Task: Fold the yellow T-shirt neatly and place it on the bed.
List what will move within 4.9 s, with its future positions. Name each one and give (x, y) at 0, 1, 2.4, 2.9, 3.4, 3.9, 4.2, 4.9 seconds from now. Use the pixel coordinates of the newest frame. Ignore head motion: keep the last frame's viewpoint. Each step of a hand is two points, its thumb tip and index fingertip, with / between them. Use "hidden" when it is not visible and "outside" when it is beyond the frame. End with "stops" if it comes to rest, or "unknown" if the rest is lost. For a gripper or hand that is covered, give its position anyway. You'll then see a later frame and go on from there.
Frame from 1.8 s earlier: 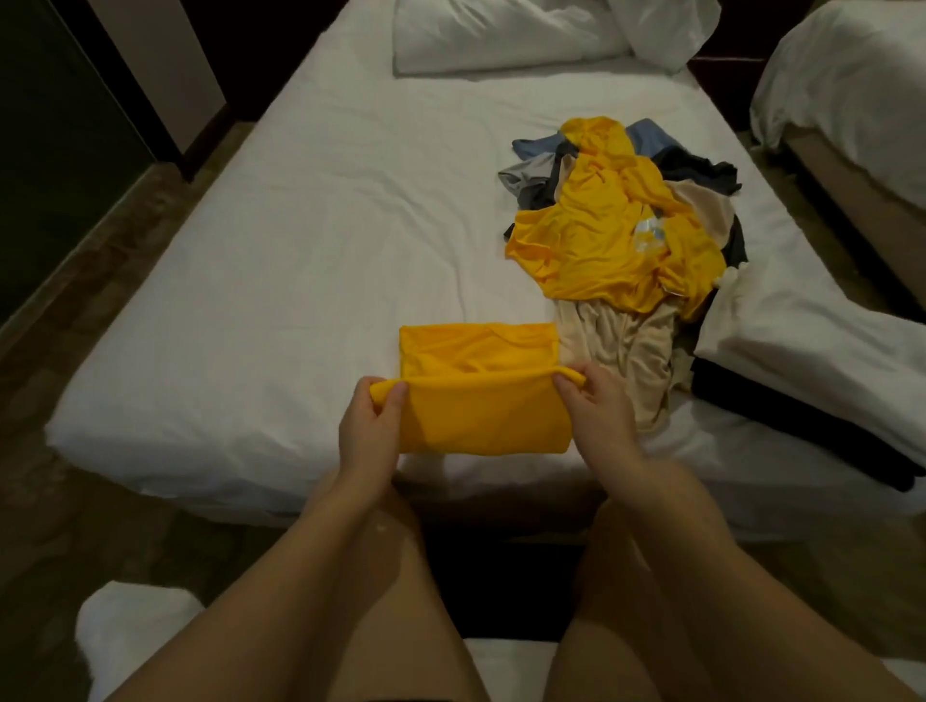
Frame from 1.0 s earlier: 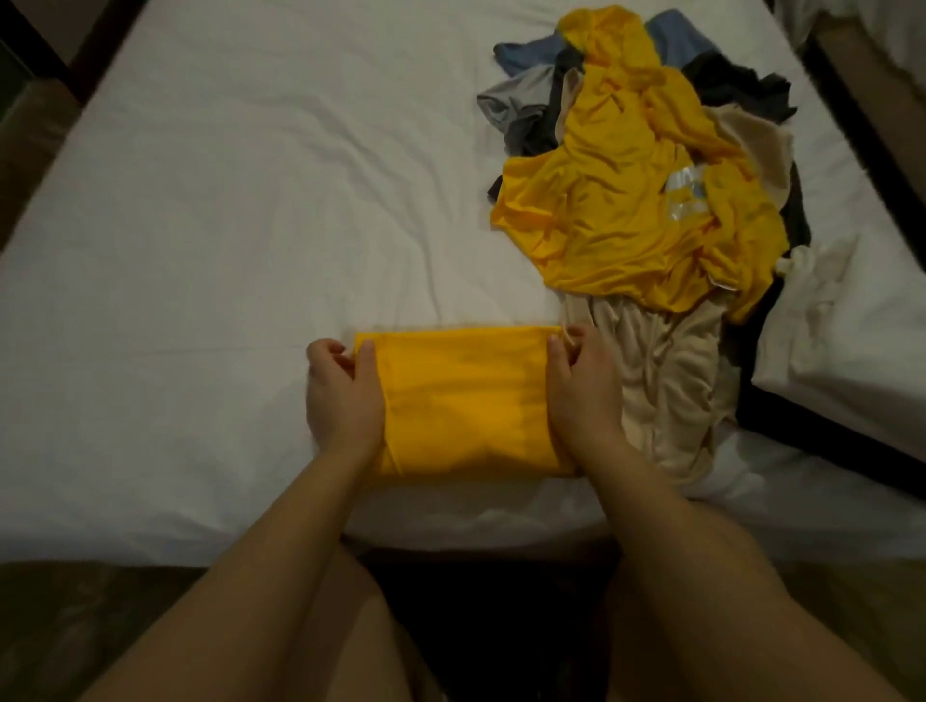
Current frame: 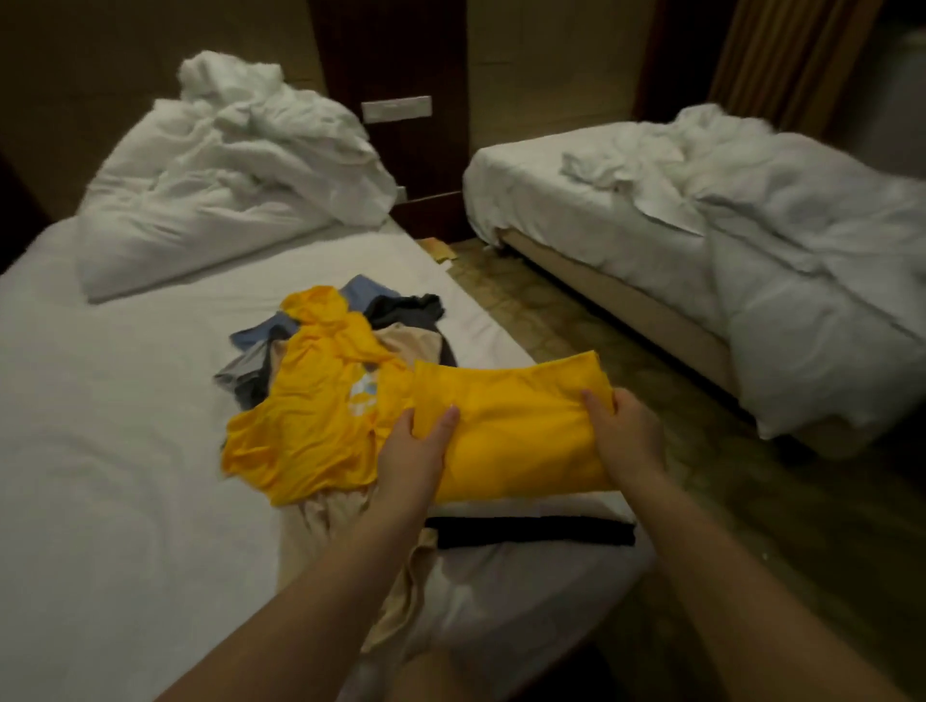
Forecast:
folded plain yellow garment: (514, 430) (519, 453) stops
yellow T-shirt with blue and silver print: (321, 408) (321, 408) (184, 629) outside outside outside outside outside
left hand: (448, 401)/(408, 399) (318, 511)/(289, 493) outside/(2, 375) unknown
right hand: (584, 385)/(592, 413) (342, 481)/(339, 468) outside unknown

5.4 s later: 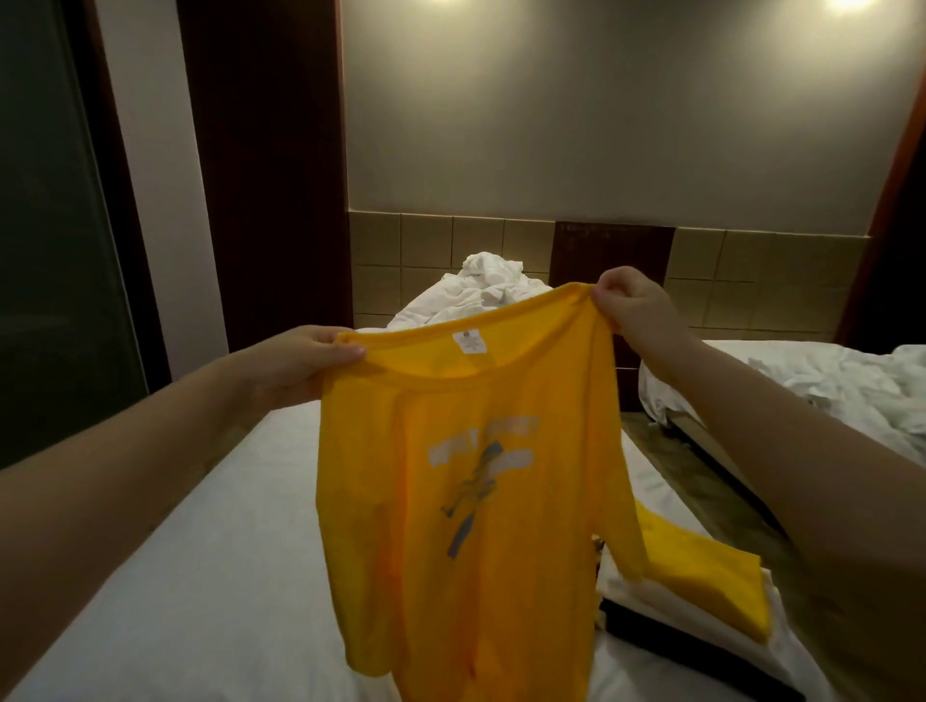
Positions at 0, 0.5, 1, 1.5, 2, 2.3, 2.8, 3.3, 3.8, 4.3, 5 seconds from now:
yellow T-shirt with blue and silver print: (475, 492) (462, 544) (467, 545) (459, 480) (450, 528) (450, 568) (452, 609) (464, 600) (452, 561) (452, 610) (439, 629)
left hand: (390, 351)/(386, 351) (323, 415)/(344, 417) (352, 397)/(352, 391) (322, 321)/(323, 331) (337, 351)/(343, 362) (402, 401)/(394, 412) (460, 404)/(475, 422) (487, 414)/(497, 423) (465, 348)/(481, 363) (464, 418)/(480, 425) (444, 451)/(457, 465)
right hand: (591, 281)/(587, 278) (588, 357)/(571, 359) (558, 366)/(560, 360) (571, 300)/(564, 299) (570, 351)/(583, 349) (525, 399)/(525, 405) (466, 426)/(451, 430) (498, 419)/(490, 429) (479, 364)/(487, 366) (455, 417)/(486, 417) (454, 461)/(439, 470)

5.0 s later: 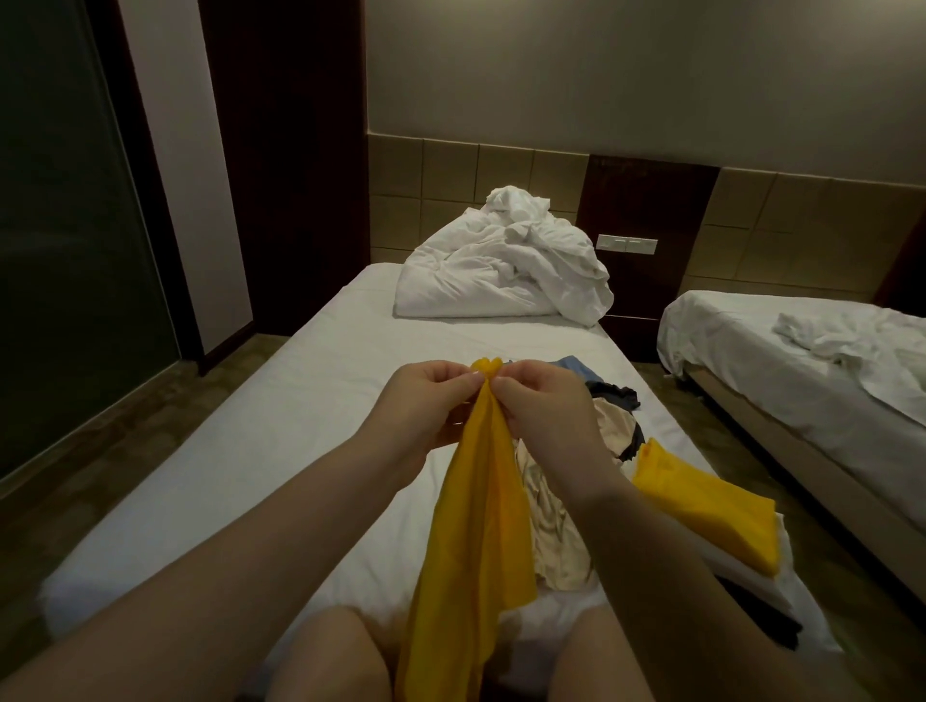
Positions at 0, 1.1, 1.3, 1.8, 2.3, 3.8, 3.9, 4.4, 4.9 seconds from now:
yellow T-shirt with blue and silver print: (472, 536) (484, 471) (489, 477) (503, 495) (497, 522) (481, 577) (478, 574) (459, 545) (483, 505)
left hand: (482, 367)/(495, 383) (369, 277)/(373, 287) (383, 271)/(391, 282) (375, 358)/(381, 370) (396, 428)/(403, 442) (506, 441)/(516, 427) (507, 440)/(515, 428) (464, 432)/(514, 426) (478, 401)/(490, 373)
right hand: (492, 378)/(476, 387) (631, 275)/(616, 282) (624, 276)/(609, 285) (619, 294)/(604, 310) (609, 335)/(600, 347) (500, 424)/(490, 430) (505, 437)/(500, 428) (490, 416)/(475, 404) (506, 351)/(514, 353)

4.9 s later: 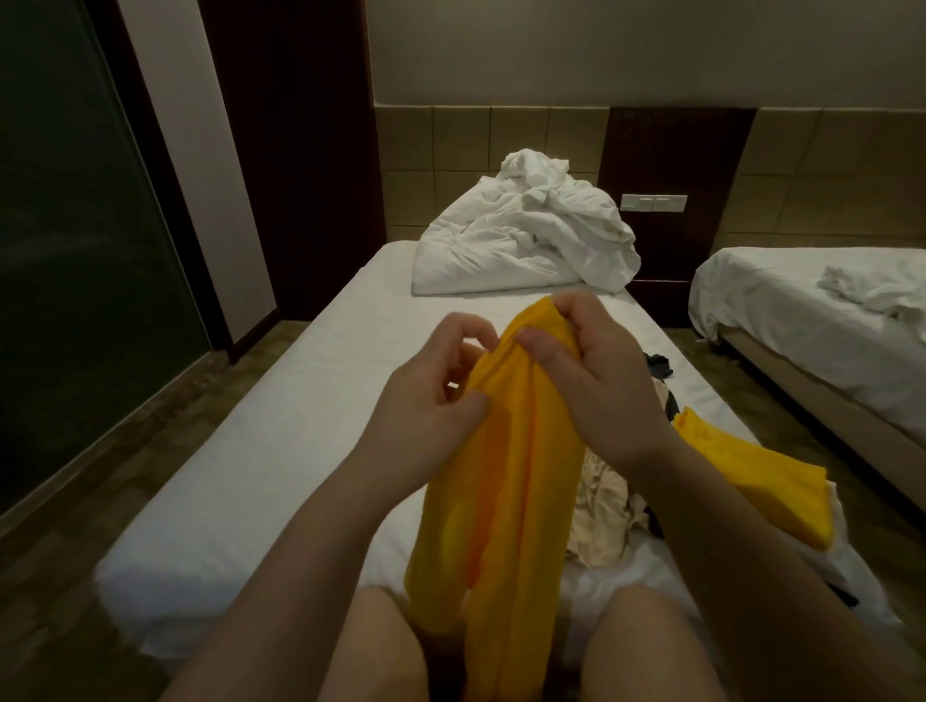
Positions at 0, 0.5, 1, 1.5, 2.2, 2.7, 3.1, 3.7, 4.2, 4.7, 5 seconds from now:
yellow T-shirt with blue and silver print: (503, 492) (543, 497) (549, 493) (560, 500) (516, 437) (508, 455) (496, 483) (507, 293) (509, 68) (509, 383) (508, 487)
left hand: (494, 379)/(505, 348) (520, 448)/(516, 447) (529, 469)/(520, 467) (471, 495)/(473, 510) (339, 246)/(366, 239) (303, 252)/(330, 263) (349, 380)/(366, 348) (383, 183)/(388, 190) outside (414, 362)/(414, 370) (393, 512)/(387, 524)
right hand: (522, 322)/(531, 324) (549, 305)/(552, 303) (535, 305)/(552, 294) (559, 329)/(581, 311) (731, 215)/(719, 221) (729, 212)/(703, 205) (659, 341)/(645, 332) (558, 135)/(570, 154) outside (598, 332)/(597, 341) (610, 485)/(607, 487)

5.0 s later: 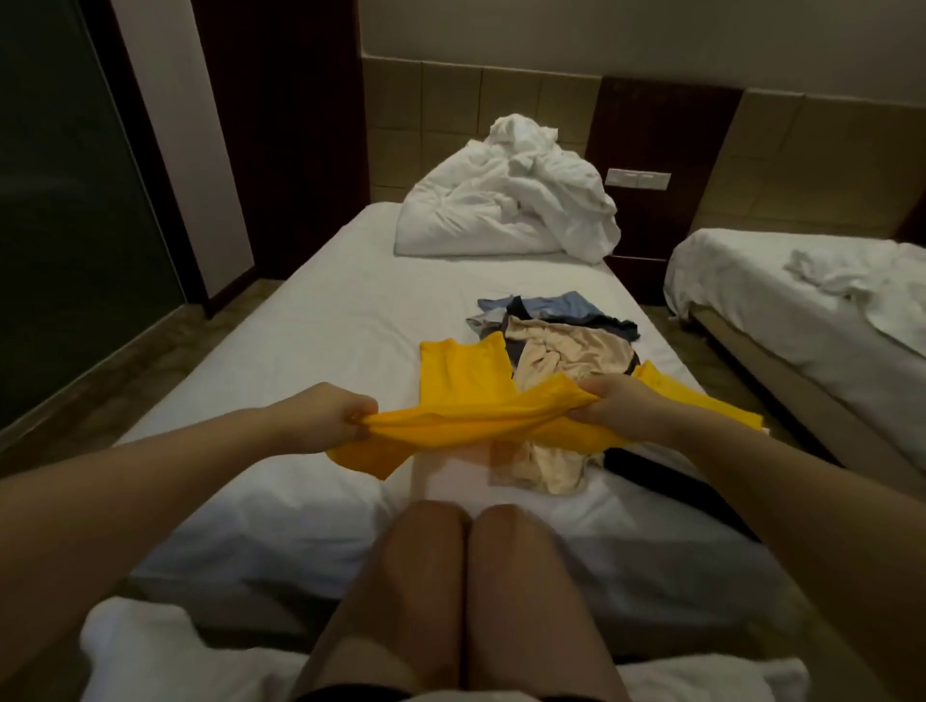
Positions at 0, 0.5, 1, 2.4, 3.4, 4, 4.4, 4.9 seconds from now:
yellow T-shirt with blue and silver print: (475, 405) (471, 489) (470, 520) (469, 434) (468, 410) (466, 401) (463, 408) (466, 426)
left hand: (368, 425)/(362, 434) (362, 558)/(341, 554) (328, 623)/(332, 630) (426, 360)/(422, 363) (438, 346)/(445, 339) (431, 337)/(438, 329) (412, 347)/(418, 337) (427, 364)/(419, 368)
right hand: (565, 406)/(563, 409) (578, 536)/(585, 528) (570, 657)/(554, 616) (486, 357)/(483, 356) (434, 354)/(430, 345) (454, 360)/(457, 363) (486, 356)/(495, 359) (499, 355)/(499, 350)

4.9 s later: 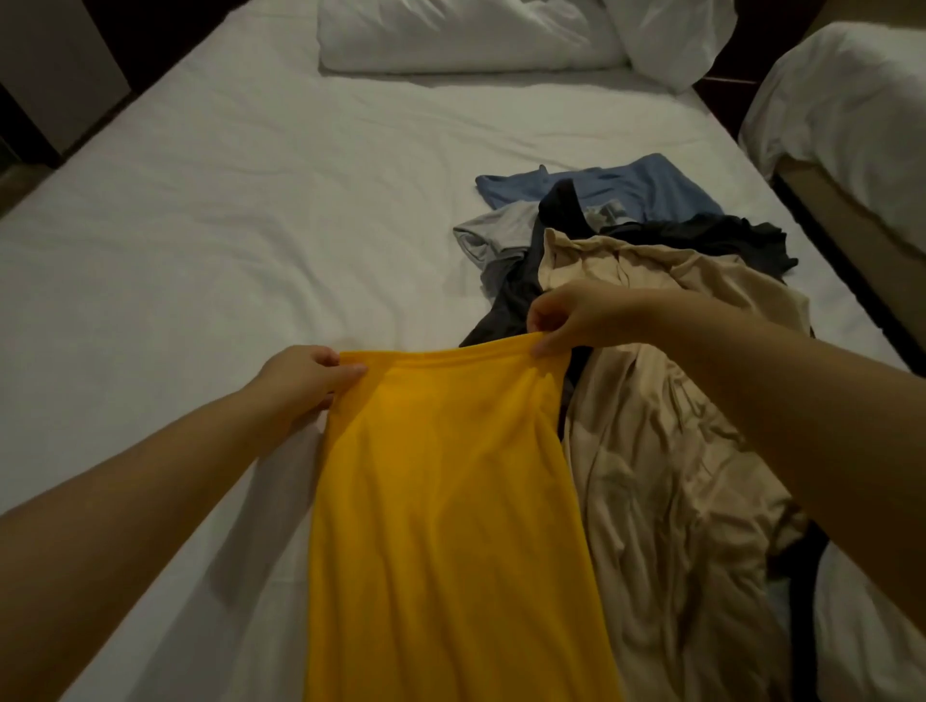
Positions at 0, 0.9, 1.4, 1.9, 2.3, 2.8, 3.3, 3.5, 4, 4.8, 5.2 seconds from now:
yellow T-shirt with blue and silver print: (451, 536) (458, 562) (440, 546) (441, 548) (444, 592) outside outside hidden outside hidden outside
left hand: (362, 367)/(350, 363) (393, 363)/(397, 371) (319, 353)/(319, 377) (317, 356)/(316, 358) (338, 391)/(275, 334) outside outside unknown
right hand: (528, 350)/(531, 345) (578, 393)/(565, 398) (496, 341)/(482, 330) (492, 346)/(505, 339) (488, 369)/(500, 314) outside unknown

